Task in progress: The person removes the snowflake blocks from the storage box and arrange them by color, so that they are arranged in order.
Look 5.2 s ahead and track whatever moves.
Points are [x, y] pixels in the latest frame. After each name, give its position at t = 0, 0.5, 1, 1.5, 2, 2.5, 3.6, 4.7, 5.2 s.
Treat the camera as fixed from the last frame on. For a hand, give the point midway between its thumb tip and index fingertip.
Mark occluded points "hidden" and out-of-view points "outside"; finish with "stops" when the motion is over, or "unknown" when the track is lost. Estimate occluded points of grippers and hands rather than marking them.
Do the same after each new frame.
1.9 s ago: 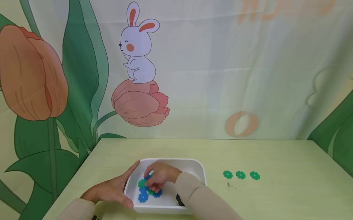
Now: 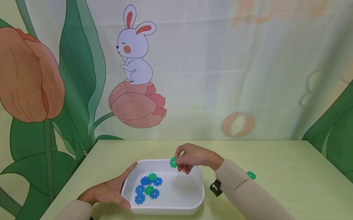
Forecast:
green snowflake block: [174, 163] [201, 160] [221, 160] [238, 161] [255, 165] [263, 173] [264, 176] stops
right hand: [177, 159] [202, 156] [219, 156] [235, 156] [249, 159] [256, 167] [261, 171] [194, 150] [169, 158]

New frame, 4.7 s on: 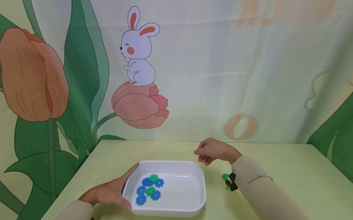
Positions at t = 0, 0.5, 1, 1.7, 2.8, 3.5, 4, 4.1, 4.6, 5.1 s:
green snowflake block: [154, 178] [154, 178] [154, 178] [154, 179] [156, 176] [178, 163] [189, 162] [192, 163] [204, 163] [224, 160]
right hand: [196, 151] [171, 159] [158, 168] [155, 177] [158, 172] [178, 159] [191, 159] [193, 160] [205, 159] [223, 156]

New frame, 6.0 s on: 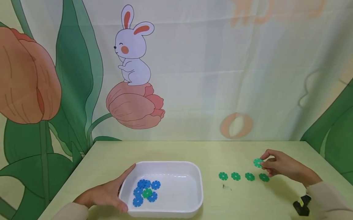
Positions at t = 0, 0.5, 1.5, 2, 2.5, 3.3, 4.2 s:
green snowflake block: [258, 163] [269, 170] [277, 177] stops
right hand: [253, 159] [264, 166] [271, 172] unknown

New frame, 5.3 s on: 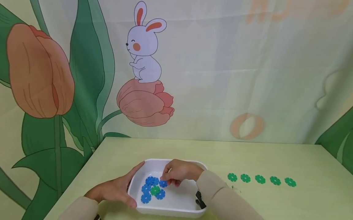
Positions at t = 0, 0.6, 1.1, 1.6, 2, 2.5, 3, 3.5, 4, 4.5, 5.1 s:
green snowflake block: [155, 190] [154, 190] [156, 192] [160, 181] [167, 172] [184, 165] [207, 166] [228, 169] [252, 170] [281, 174] [302, 181]
right hand: [164, 175] [158, 184] [160, 184] [162, 173] [170, 165] [186, 160] [206, 160] [225, 162] [247, 164] [273, 167] [294, 175]

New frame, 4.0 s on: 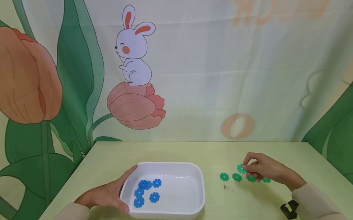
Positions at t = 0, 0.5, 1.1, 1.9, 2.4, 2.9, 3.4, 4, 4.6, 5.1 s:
green snowflake block: [242, 168] [269, 171] [289, 177] [291, 178] stops
right hand: [238, 162] [263, 165] [283, 171] [285, 174] [276, 165] [212, 157] [170, 161] [151, 172] [146, 178] [148, 179]

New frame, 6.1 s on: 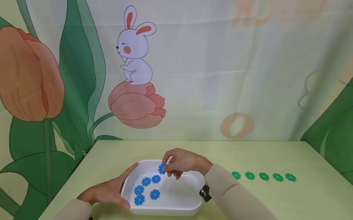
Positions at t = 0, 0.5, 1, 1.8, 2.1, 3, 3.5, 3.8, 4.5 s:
blue snowflake block: [163, 169] [169, 168] [181, 169] [203, 169] [211, 171] [225, 183] [227, 186] stops
right hand: [164, 164] [170, 164] [181, 164] [202, 165] [209, 166] [222, 176] [223, 179] stops

